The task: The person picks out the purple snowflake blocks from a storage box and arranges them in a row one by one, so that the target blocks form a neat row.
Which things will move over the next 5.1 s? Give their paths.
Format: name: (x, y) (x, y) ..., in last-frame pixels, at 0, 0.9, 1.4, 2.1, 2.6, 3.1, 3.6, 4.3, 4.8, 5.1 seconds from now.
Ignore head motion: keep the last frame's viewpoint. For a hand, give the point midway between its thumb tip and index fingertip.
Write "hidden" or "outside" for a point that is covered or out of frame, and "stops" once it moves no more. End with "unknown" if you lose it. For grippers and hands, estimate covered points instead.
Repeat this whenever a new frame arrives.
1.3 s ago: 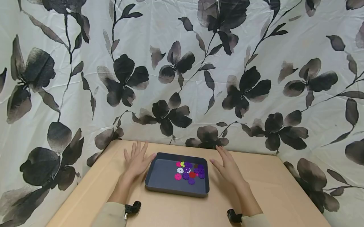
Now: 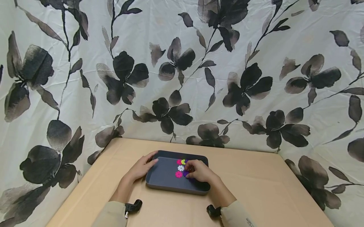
purple snowflake block: (186, 173) (187, 172) (196, 163) (217, 164) (217, 170) stops
right hand: (184, 175) (184, 173) (195, 164) (216, 165) (216, 172) (215, 172) (215, 165) (201, 166) (200, 169) (200, 170)

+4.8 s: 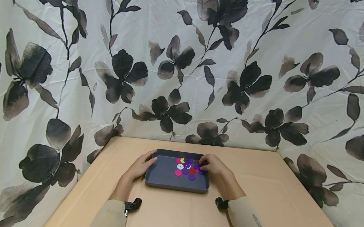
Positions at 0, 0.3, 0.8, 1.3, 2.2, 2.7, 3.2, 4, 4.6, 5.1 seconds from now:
purple snowflake block: (201, 167) (201, 167) (201, 167) (200, 166) (210, 156) (216, 160) (219, 164) (221, 169) stops
right hand: (199, 168) (199, 168) (199, 169) (198, 168) (208, 157) (216, 160) (219, 165) (221, 170) (220, 168) (213, 159)

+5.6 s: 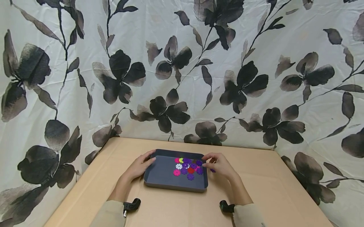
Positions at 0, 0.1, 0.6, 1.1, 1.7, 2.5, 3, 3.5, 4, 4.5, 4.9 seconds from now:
purple snowflake block: (200, 172) (200, 172) (200, 171) (199, 170) (199, 171) (200, 164) (208, 160) (213, 160) (223, 162) (228, 166) (227, 169)
right hand: (202, 164) (200, 166) (197, 171) (197, 172) (196, 173) (198, 165) (205, 162) (212, 161) (223, 162) (226, 168) (226, 171)

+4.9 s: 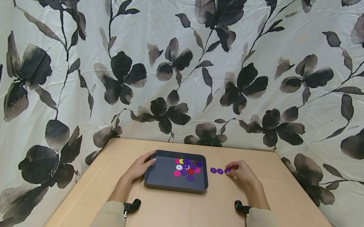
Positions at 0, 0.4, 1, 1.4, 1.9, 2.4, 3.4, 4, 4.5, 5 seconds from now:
right hand: (226, 172) (226, 173) (225, 173) (225, 165) (217, 157) (204, 159) (197, 165) (197, 167) stops

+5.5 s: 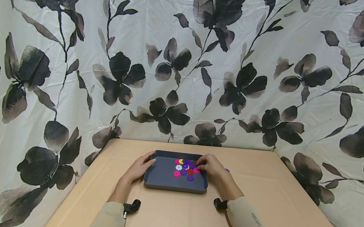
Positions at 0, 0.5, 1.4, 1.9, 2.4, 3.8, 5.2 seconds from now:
purple snowflake block: (198, 165) (203, 158) (222, 158) (231, 164) (233, 169) stops
right hand: (196, 167) (201, 160) (222, 159) (231, 165) (232, 171) (231, 163) (194, 167)

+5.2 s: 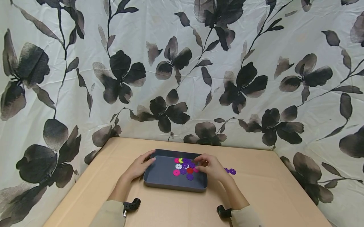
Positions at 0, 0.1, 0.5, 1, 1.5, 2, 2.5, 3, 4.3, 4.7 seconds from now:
purple snowflake block: (190, 177) (190, 177) (190, 177) (190, 177) (190, 178) (190, 178) (191, 174) (201, 163) (230, 160) (235, 164)
right hand: (194, 166) (193, 167) (188, 174) (187, 177) (188, 179) (189, 180) (189, 175) (200, 164) (229, 161) (235, 165)

